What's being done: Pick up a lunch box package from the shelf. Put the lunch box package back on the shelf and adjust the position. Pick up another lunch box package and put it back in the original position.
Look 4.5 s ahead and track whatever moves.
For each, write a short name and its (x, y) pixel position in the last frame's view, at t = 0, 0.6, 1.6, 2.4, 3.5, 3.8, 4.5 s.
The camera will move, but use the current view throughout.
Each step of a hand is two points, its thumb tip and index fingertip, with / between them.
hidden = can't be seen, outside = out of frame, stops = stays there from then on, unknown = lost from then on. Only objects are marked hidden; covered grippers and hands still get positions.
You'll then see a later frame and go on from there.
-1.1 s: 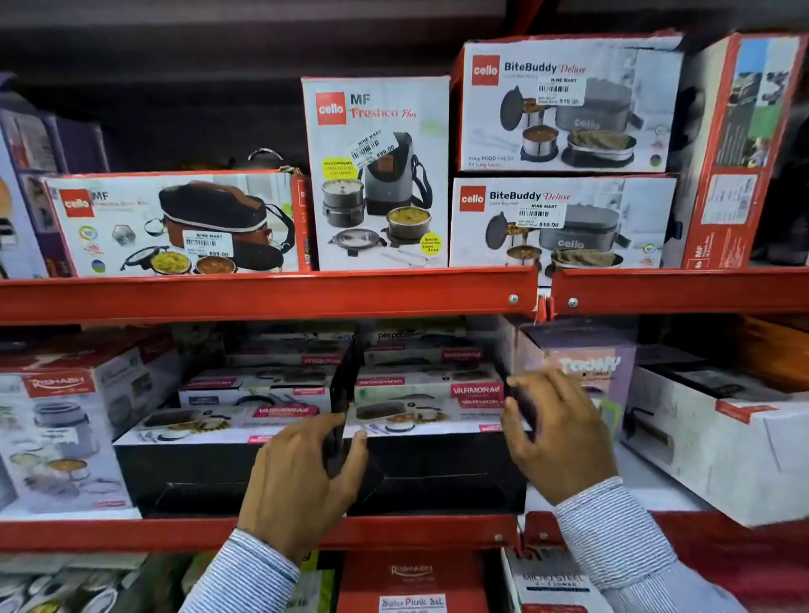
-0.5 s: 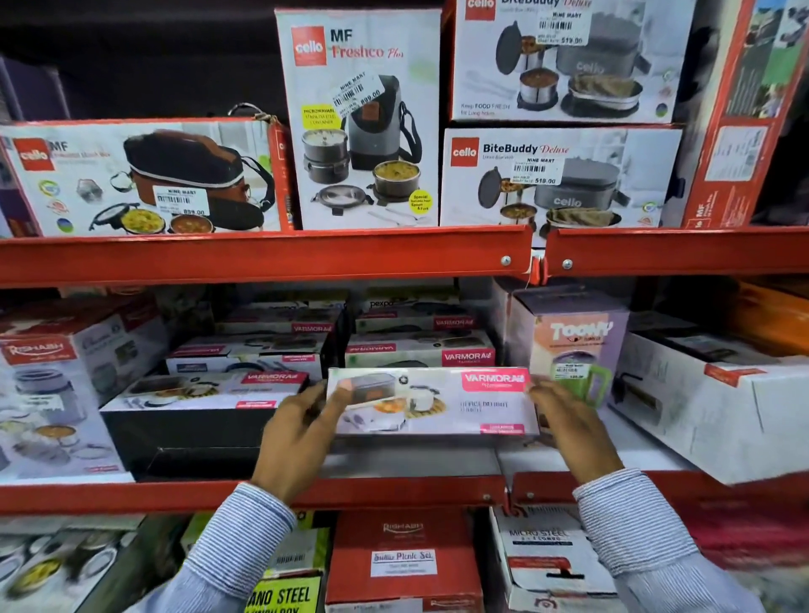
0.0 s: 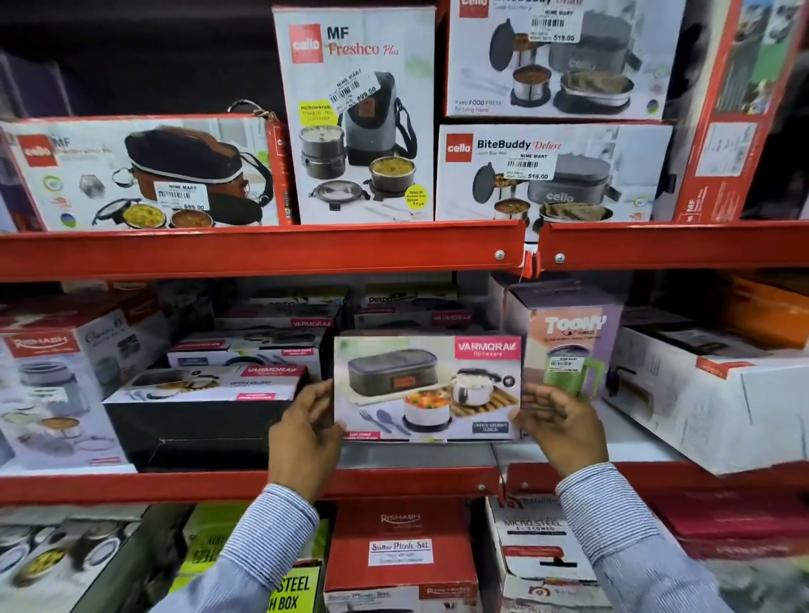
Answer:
Varmora lunch box package: (427, 387) (427, 412) stops
Varmora lunch box package: (202, 415) (202, 415) (171, 417) (213, 418) stops
left hand: (342, 429)/(334, 389) (344, 446)/(332, 407) (83, 393)/(116, 422) (129, 460)/(132, 427) (151, 463)/(149, 453) (308, 465)/(306, 439) (365, 449)/(337, 411)
right hand: (510, 419)/(518, 392) (500, 435)/(509, 411) (281, 386)/(301, 383) (298, 446)/(318, 426) (371, 479)/(375, 459) (489, 459)/(500, 437) (505, 458)/(511, 424)

